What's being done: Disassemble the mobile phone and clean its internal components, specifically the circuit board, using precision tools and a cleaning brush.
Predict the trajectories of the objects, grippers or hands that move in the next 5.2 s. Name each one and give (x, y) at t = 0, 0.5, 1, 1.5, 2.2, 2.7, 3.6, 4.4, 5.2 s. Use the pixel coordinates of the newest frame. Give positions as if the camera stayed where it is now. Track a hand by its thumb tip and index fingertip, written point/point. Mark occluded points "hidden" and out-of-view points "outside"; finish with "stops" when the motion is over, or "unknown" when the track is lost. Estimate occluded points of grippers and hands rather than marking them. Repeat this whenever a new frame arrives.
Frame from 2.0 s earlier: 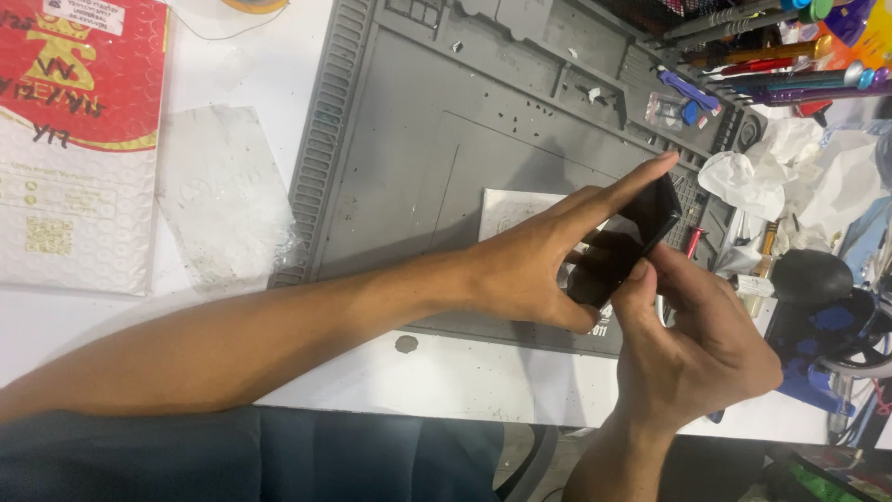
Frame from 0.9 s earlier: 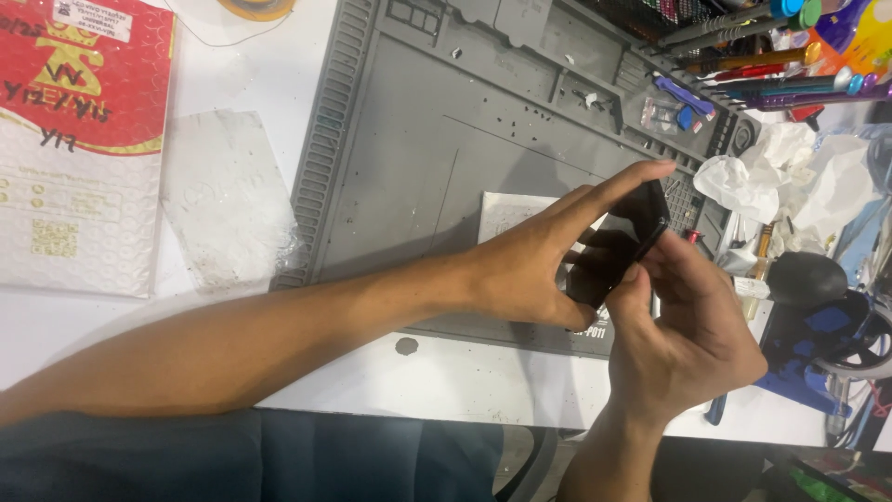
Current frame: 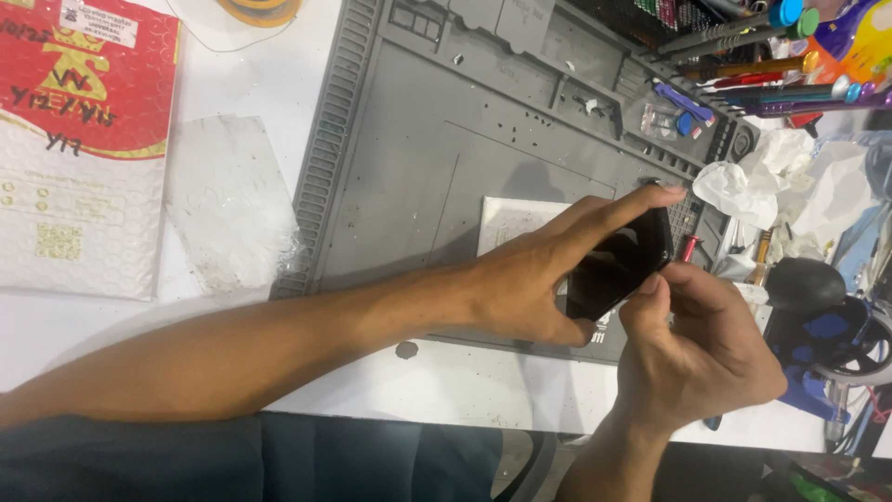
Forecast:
black smartphone body: (622, 262) (629, 258) (616, 245) (616, 245) (615, 252) (613, 261) (615, 274) (627, 260) (555, 231)
left hand: (590, 334)/(667, 192) (608, 320)/(684, 207) (627, 311)/(662, 173) (618, 298)/(657, 178) (612, 314)/(652, 180) (618, 324)/(651, 191) (619, 323)/(655, 214) (623, 325)/(676, 278) (579, 156)/(591, 140)
right hand: (660, 272)/(668, 268) (678, 300)/(703, 291) (654, 298)/(680, 296) (658, 295)/(686, 291) (652, 309)/(685, 286) (647, 309)/(690, 280) (652, 314)/(687, 301) (623, 345)/(695, 289) (533, 315)/(562, 304)

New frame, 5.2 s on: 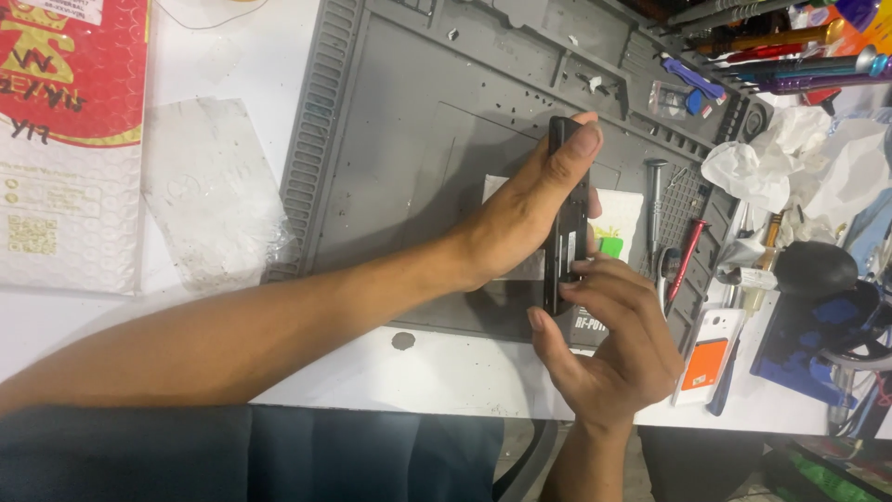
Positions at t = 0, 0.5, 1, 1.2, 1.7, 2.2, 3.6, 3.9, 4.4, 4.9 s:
black smartphone body: (557, 216) (565, 226) (607, 229) (617, 234) (619, 230) (622, 233) (619, 225) (618, 225) (617, 217) (618, 215)
left hand: (584, 134)/(597, 117) (605, 169)/(603, 122) (634, 239)/(636, 107) (632, 275)/(646, 116) (615, 282)/(646, 117) (605, 282)/(646, 119) (611, 304)/(636, 115) (610, 309)/(643, 118) (603, 300)/(643, 120) (608, 299)/(644, 120)
right hand: (535, 305)/(565, 293) (555, 304)/(568, 296) (603, 303)/(636, 262) (608, 297)/(643, 265) (613, 287)/(645, 250) (617, 279)/(659, 248) (613, 261)/(649, 223) (621, 258)/(650, 220) (625, 266)/(646, 224) (629, 264)/(649, 225)

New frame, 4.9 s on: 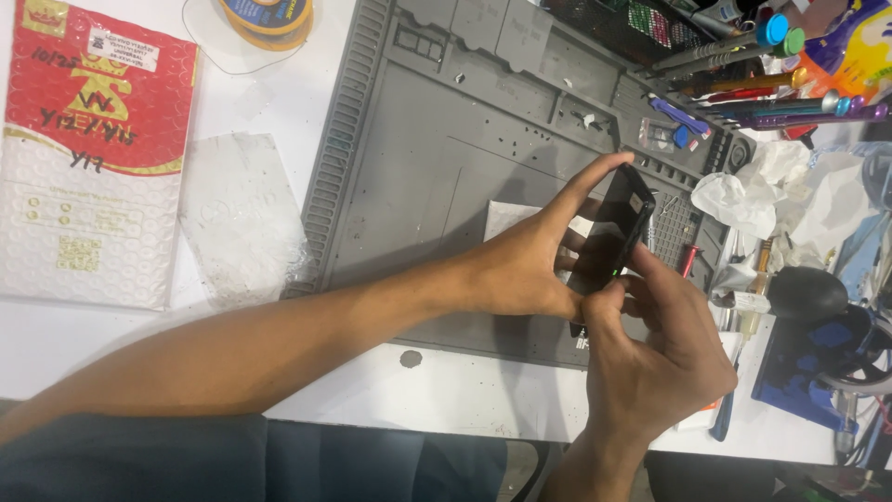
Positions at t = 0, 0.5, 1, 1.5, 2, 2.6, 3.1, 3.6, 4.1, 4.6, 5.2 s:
black smartphone body: (612, 240) (613, 241) (612, 258) (611, 257) (593, 310) (580, 340) (577, 348) (600, 280) (596, 285) (587, 316) (587, 327)
black plastic phone midframe: hidden hidden hidden hidden (616, 317) (601, 350) (595, 359) (608, 284) (611, 289) (603, 323) (603, 330)
silver precision screwdriver: (652, 235) (652, 235) (652, 235) (652, 235) (652, 235) (652, 235) (652, 235) (652, 235) (652, 235) (803, 327) (740, 367)
left hand: (604, 317)/(633, 154) (605, 319)/(633, 158) (593, 340)/(650, 176) (583, 336)/(647, 177) (564, 363)/(682, 234) (516, 398)/(697, 290) (513, 394)/(670, 347) (580, 335)/(641, 195) (572, 332)/(656, 208) (545, 367)/(690, 255) (547, 372)/(687, 270)
right hand: (623, 285)/(640, 249) (621, 288)/(641, 251) (662, 258)/(690, 226) (661, 267)/(671, 218) (708, 279)/(741, 250) (688, 330)/(729, 284) (683, 338)/(721, 290) (652, 321)/(674, 308) (694, 288)/(702, 276) (824, 334)/(801, 309) (745, 367)/(827, 414)

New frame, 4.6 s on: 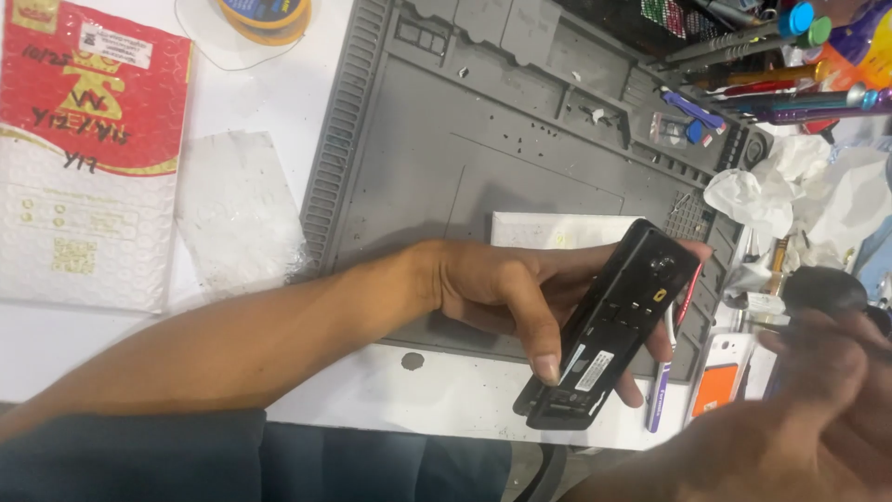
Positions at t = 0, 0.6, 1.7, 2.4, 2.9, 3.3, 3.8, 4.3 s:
black smartphone body: (596, 321) (596, 331) (613, 319) (613, 305) stops
black plastic phone midframe: (613, 328) (611, 334) (624, 322) (625, 308) stops
silver precision screwdriver: (829, 339) (761, 381) (774, 376) (770, 359) (781, 345) (781, 344) (780, 335) (775, 340)
left hand: (552, 373)/(705, 257) (554, 378)/(702, 273) (587, 360)/(678, 257) (594, 343)/(674, 240) stops
right hand: (848, 342)/(823, 314) (762, 375)/(850, 426) (766, 352)/outside (780, 390)/outside (778, 378)/outside (776, 348)/outside (756, 360)/outside (776, 317)/outside

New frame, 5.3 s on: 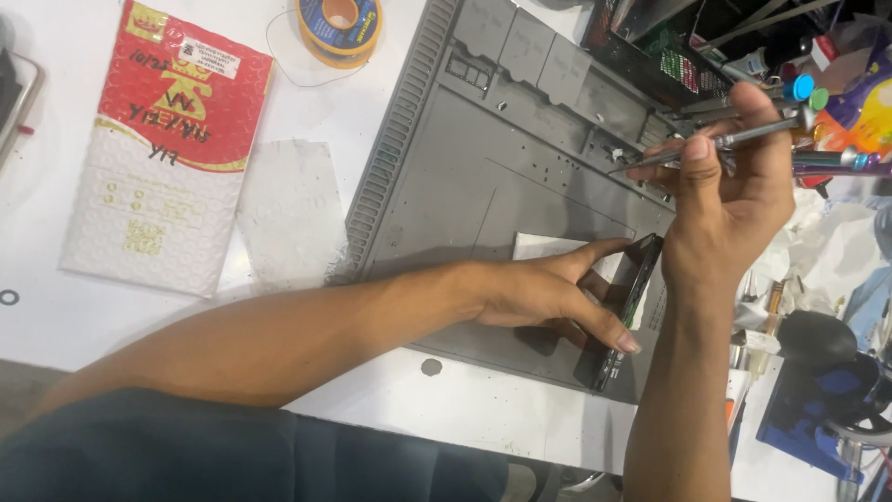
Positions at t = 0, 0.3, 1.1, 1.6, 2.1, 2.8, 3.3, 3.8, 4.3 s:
black smartphone body: (624, 310) (624, 312) (621, 303) (627, 275) (610, 277) (613, 289) (659, 283) (717, 315) (589, 294)
black plastic phone midframe: (633, 315) (633, 313) (645, 282) (639, 263) (720, 271) (668, 281) stops
silver precision screwdriver: (718, 144) (694, 144) (676, 298) (677, 250) hidden hidden hidden hidden hidden
white rectangular foam pad: (577, 282) (577, 282) (577, 282) (577, 282) (577, 282) (577, 282) (577, 282) (590, 286) (532, 283)
left hand: (625, 346)/(642, 244) (625, 347)/(644, 247) (623, 338)/(656, 280) (623, 326)/(656, 230) (597, 318)/(658, 262) (601, 327)/(673, 247) (610, 342)/(648, 285) (565, 330)/(611, 255) (483, 321)/(526, 235)
right hand: (701, 132)/(737, 88) (698, 131)/(704, 130) (646, 303)/(671, 300) (598, 353)/(648, 290) (745, 346)/(710, 317) (718, 308)/(769, 306) (607, 336)/(711, 303) (679, 365)/(668, 297) (587, 340)/(632, 276)

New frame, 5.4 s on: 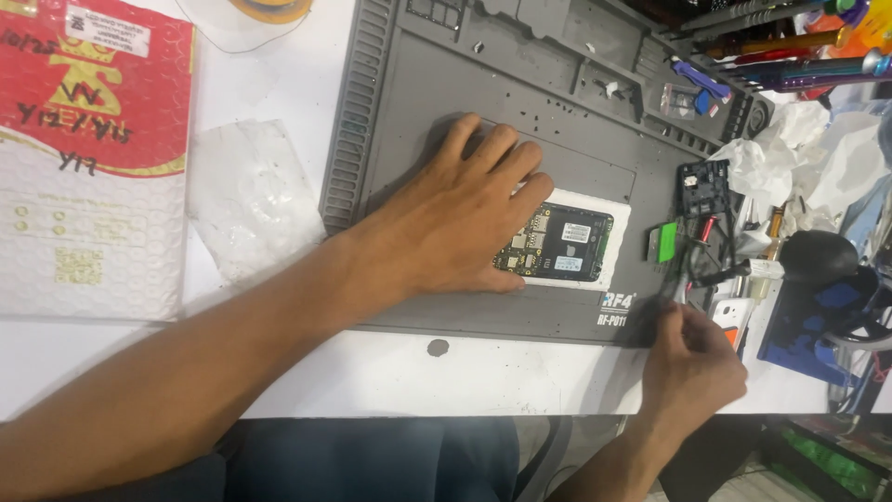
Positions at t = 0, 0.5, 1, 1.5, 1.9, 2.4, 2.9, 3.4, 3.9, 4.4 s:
black smartphone body: (549, 243) (555, 242) (555, 242) (555, 242) (562, 225) (567, 213) stops
silver precision screwdriver: (684, 279) (712, 344) (832, 391) (791, 218) (742, 218) (764, 210) (644, 214) (622, 205) (618, 207) (605, 199)
white rectangular foam pad: (555, 240) (561, 241) (561, 241) (561, 241) (567, 228) (574, 216) stops
left hand: (520, 289)/(530, 191) (512, 293)/(549, 184) (506, 286)/(537, 187) (510, 274)/(523, 191) (512, 283)/(532, 172) (520, 272)/(529, 170) (515, 280)/(555, 173) (508, 254)/(538, 173) (509, 252)/(536, 173) (531, 268)/(558, 159)
right hand: (673, 303)/(677, 310) (716, 369)/(696, 343) (809, 400)/(810, 391) (805, 243)/(805, 233) (742, 191)/(813, 201) (795, 213)/(772, 204) (601, 194)/(745, 196) (582, 196)/(718, 171) (581, 198)/(701, 173) (576, 201)/(633, 181)

